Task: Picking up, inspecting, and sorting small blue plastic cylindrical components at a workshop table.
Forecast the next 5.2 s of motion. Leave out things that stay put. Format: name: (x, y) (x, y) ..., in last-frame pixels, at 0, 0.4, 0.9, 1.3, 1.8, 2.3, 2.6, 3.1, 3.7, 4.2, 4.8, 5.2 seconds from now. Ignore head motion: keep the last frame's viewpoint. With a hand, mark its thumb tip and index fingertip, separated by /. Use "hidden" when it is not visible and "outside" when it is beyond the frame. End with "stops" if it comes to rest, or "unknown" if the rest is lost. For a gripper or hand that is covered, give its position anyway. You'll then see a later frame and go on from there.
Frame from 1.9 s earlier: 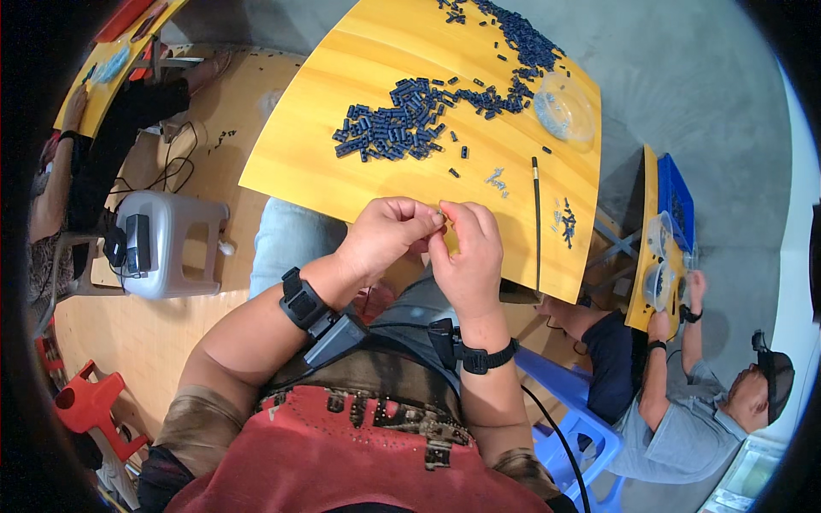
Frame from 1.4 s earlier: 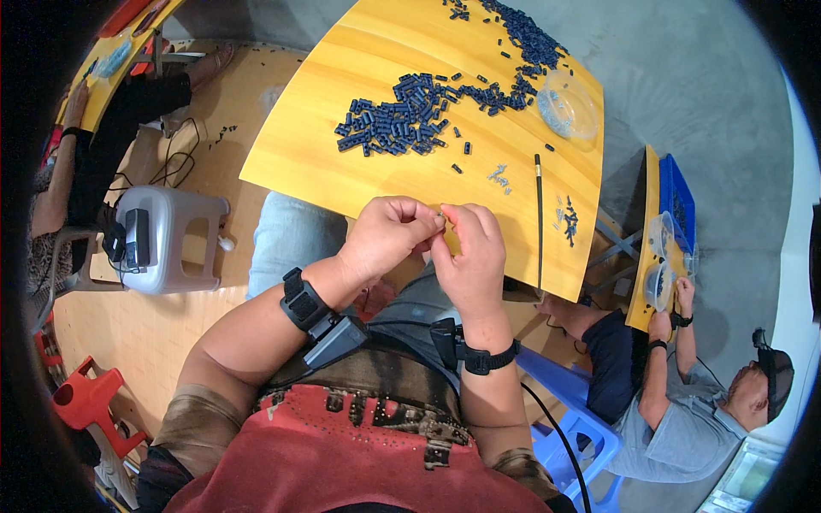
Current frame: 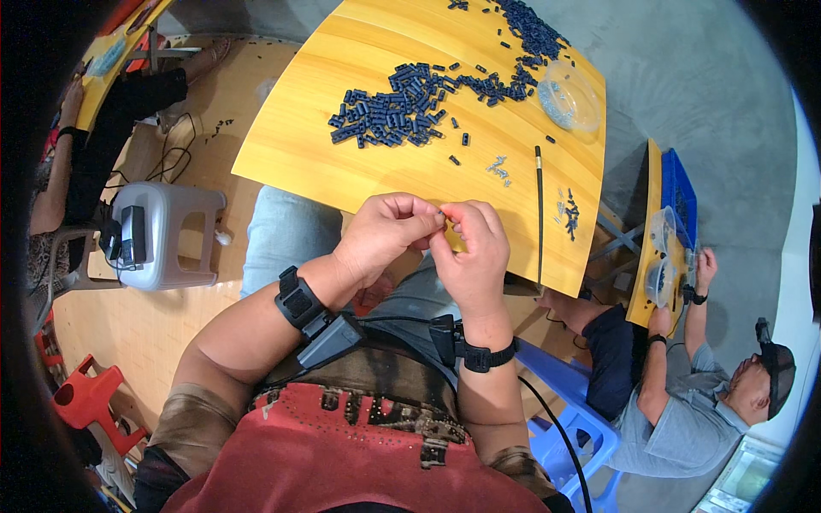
small dark blue plastic cylinder: (444, 217) (421, 194) (421, 198) (422, 198) (421, 200) (421, 203) (424, 206) (423, 208) (422, 212) stops
small dark blue plastic cylinder: (454, 160) (454, 160) (454, 160) (449, 161) (443, 176) (435, 192) (430, 204) (428, 206) (427, 209) (426, 212) (424, 211) hidden
left hand: (437, 218)/(438, 222) (415, 198)/(419, 204) (414, 198)/(420, 205) (415, 202)/(421, 208) (414, 201)/(419, 208) (414, 206)/(417, 210) (416, 211)/(420, 214) (417, 216)/(420, 218) (415, 216)/(419, 219) (418, 221)/(419, 225) stops
right hand: (439, 232)/(448, 214) (466, 198)/(467, 188) (455, 169)/(456, 161) (455, 167)/(456, 164) (451, 169)/(451, 162) (437, 198)/(439, 189) (434, 202)/(436, 196) (430, 204)/(433, 200) (432, 211)/(434, 201) (431, 217)/(432, 207) stops

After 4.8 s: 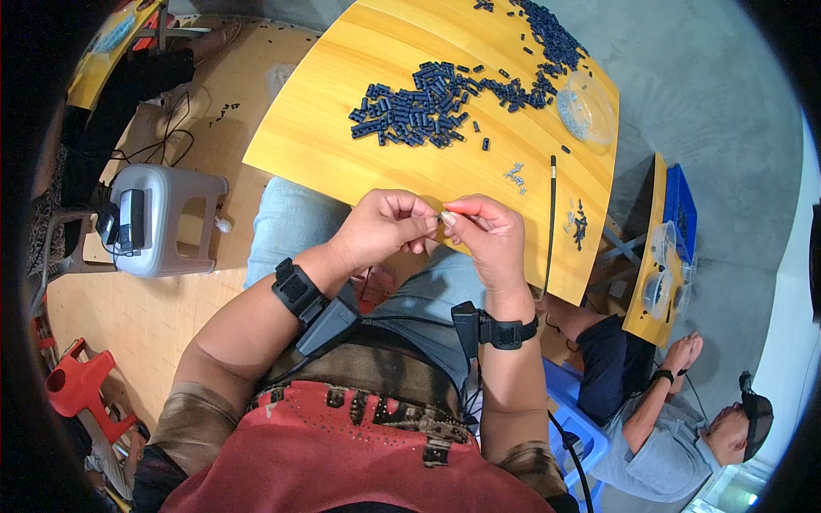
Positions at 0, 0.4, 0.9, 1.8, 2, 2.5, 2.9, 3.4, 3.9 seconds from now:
small dark blue plastic cylinder: (437, 217) (437, 218) (435, 211) (443, 223) (440, 229) (429, 241) (428, 242) (429, 244) hidden
left hand: (433, 225)/(433, 229) (433, 224)/(433, 229) (432, 216)/(433, 224) (436, 223)/(440, 232) (434, 231)/(438, 236) (422, 245)/(425, 250) (420, 241)/(424, 248) (423, 242)/(431, 250) (423, 245)/(430, 254)
right hand: (444, 220)/(446, 211) (444, 221)/(443, 212) (442, 215)/(441, 206) (437, 241)/(451, 218) (434, 248)/(446, 227) (430, 258)/(442, 240) (429, 260)/(446, 248) (437, 253)/(450, 237) (434, 258)/(442, 245)

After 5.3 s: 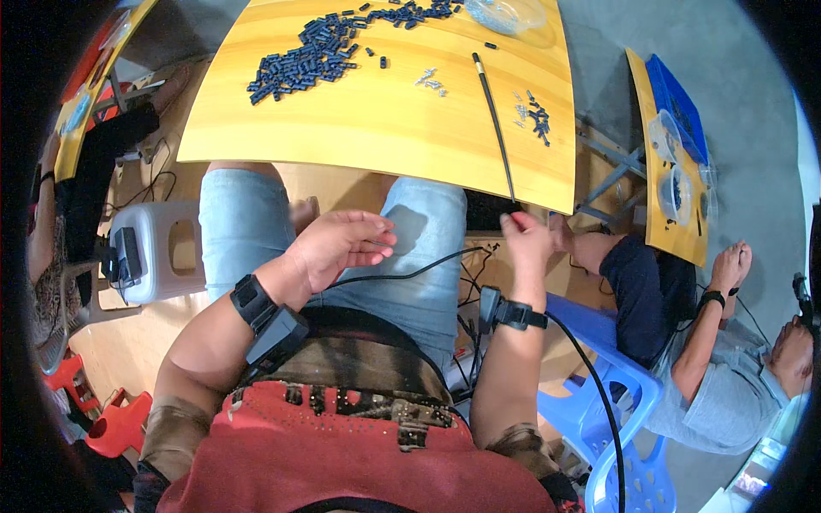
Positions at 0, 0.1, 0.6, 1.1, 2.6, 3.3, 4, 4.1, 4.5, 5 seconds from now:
small dark blue plastic cylinder: (384, 62) (384, 62) (384, 62) (384, 62) (355, 127) (357, 145) (361, 132) (359, 122) (352, 112) (354, 113)
left hand: (378, 227)/(388, 232) (380, 222)/(388, 229) (359, 207)/(369, 211) (305, 158)/(328, 164) (333, 132)/(339, 128) (346, 149)/(355, 148) (346, 131)/(356, 135) (346, 124)/(357, 127) (336, 116)/(346, 112) (339, 116)/(350, 113)
right hand: (503, 218)/(513, 220) (484, 230)/(493, 229) (348, 211)/(356, 196) (394, 78)/(400, 75) (367, 131)/(366, 115) (359, 156)/(358, 132) (373, 147)/(376, 126) (394, 139)/(398, 121) (449, 110)/(451, 104) (451, 112)/(455, 101)

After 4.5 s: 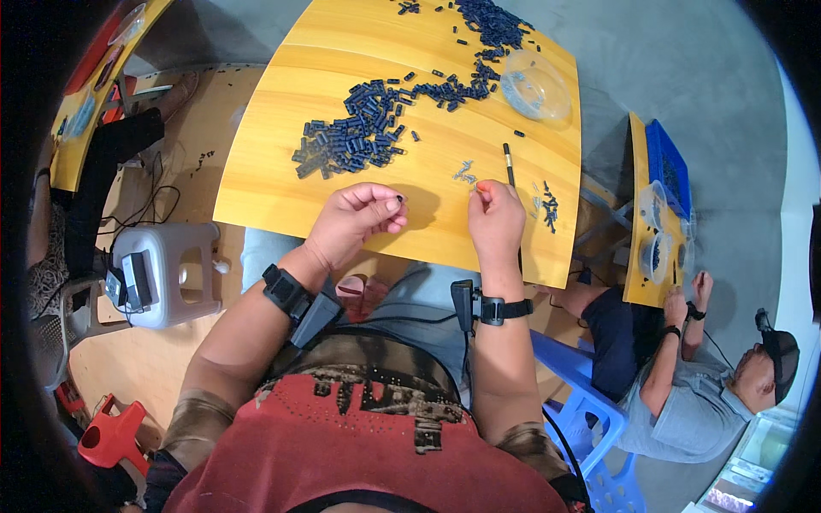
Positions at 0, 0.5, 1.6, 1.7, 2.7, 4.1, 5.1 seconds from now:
small dark blue plastic cylinder: (399, 199) (402, 201) hidden hidden (413, 203) (417, 206) (415, 233)
tiny gray pin: hidden hidden (476, 185) (476, 186) (422, 214) (422, 207) hidden
right hand: (478, 197)/(481, 191) (478, 197)/(483, 187) (483, 193)/(483, 188) (483, 193)/(483, 188) (428, 220)/(434, 217) (428, 213)/(421, 211) (429, 239)/(431, 236)

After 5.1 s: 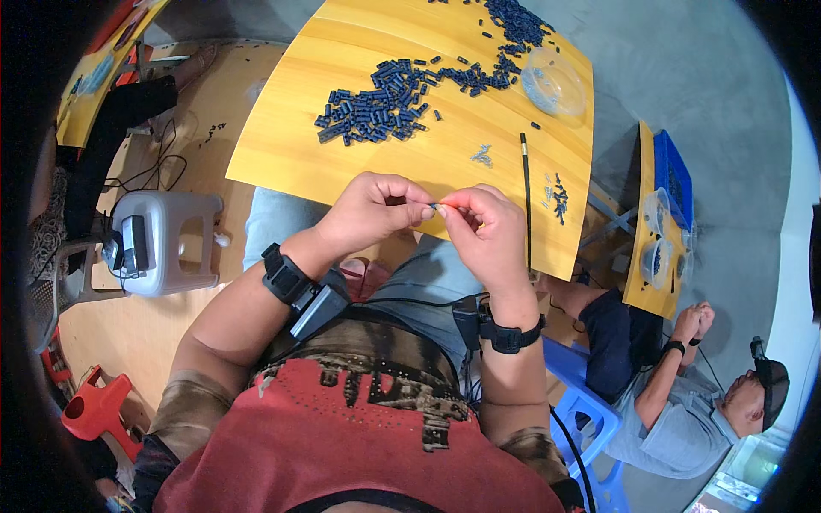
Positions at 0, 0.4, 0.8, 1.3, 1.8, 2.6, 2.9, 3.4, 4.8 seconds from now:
small dark blue plastic cylinder: (432, 206) (431, 208) (424, 202) (428, 199) (420, 193) (408, 185) (404, 181) (411, 211) (395, 278)
small dark blue plastic cylinder: (437, 114) (437, 114) (437, 114) (437, 114) (437, 114) (438, 115) (437, 130) (417, 219) (400, 296)
left hand: (424, 215)/(428, 210) (423, 217)/(424, 215) (418, 204)/(421, 208) (420, 202)/(426, 208) (405, 185)/(410, 192) (398, 184)/(403, 191) (396, 183)/(400, 189) (401, 210)/(404, 214) (391, 279)/(387, 280)
right hand: (447, 211)/(450, 209) (442, 214)/(443, 210) (426, 220)/(430, 201) (424, 212)/(431, 198) (420, 199)/(426, 183) (441, 124)/(446, 124) (447, 143)/(452, 139) (421, 226)/(424, 218) (402, 299)/(407, 294)

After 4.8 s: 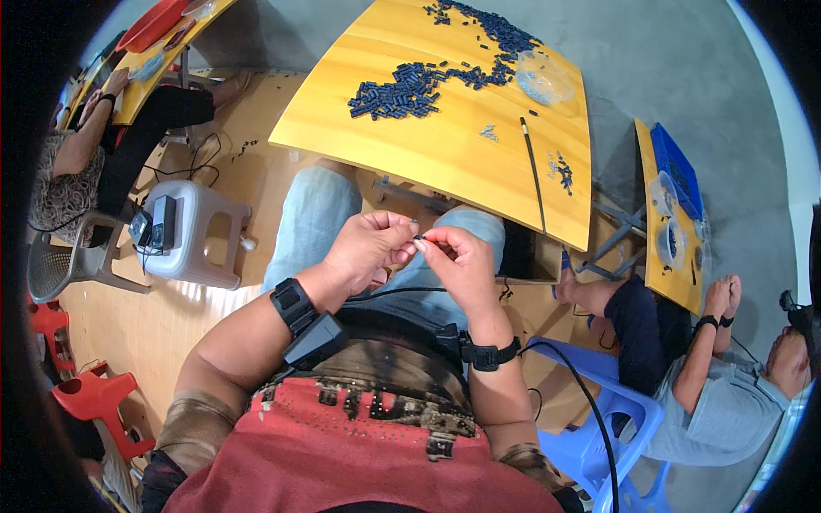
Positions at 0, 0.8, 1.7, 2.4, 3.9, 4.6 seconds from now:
small dark blue plastic cylinder: (414, 228) hidden hidden hidden (429, 212) (430, 208)
small dark blue plastic cylinder: (418, 237) (416, 236) (434, 257) (420, 259) (429, 202) (430, 198)
left hand: (411, 227)/(406, 232) (413, 226)/(409, 231) (424, 239)/(419, 244) (412, 232)/(410, 237) (420, 216)/(425, 218) (423, 216)/(428, 216)
right hand: (421, 247)/(426, 245) (423, 243)/(425, 240) (441, 259)/(444, 254) (429, 263)/(432, 259) (440, 210)/(441, 206) (442, 209)/(444, 209)

